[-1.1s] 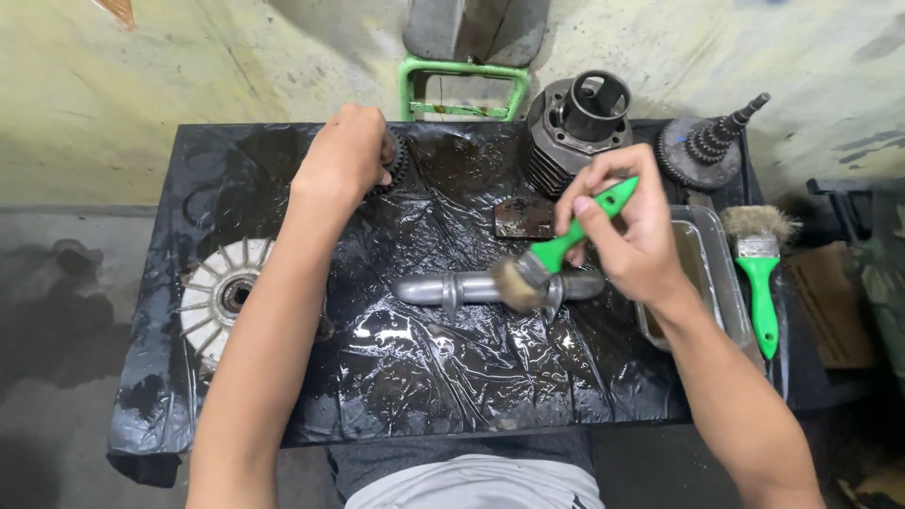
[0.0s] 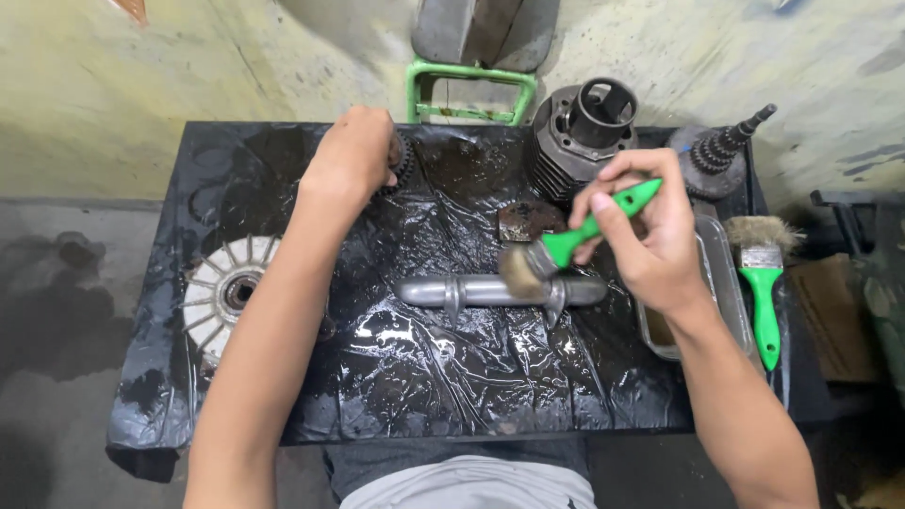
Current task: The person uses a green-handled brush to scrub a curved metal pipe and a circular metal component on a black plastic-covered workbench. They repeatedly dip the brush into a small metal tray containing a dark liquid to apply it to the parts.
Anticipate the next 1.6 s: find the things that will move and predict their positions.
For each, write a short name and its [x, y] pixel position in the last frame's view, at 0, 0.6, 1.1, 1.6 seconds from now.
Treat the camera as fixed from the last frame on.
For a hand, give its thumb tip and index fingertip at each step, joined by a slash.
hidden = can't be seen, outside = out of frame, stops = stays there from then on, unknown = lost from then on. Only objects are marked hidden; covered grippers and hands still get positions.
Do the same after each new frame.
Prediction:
green-handled paintbrush: [577, 236] [548, 238] [578, 230] [581, 244]
right hand: [598, 198]/[609, 173] [566, 206]/[578, 181] [600, 184]/[620, 167] [601, 192]/[614, 170]

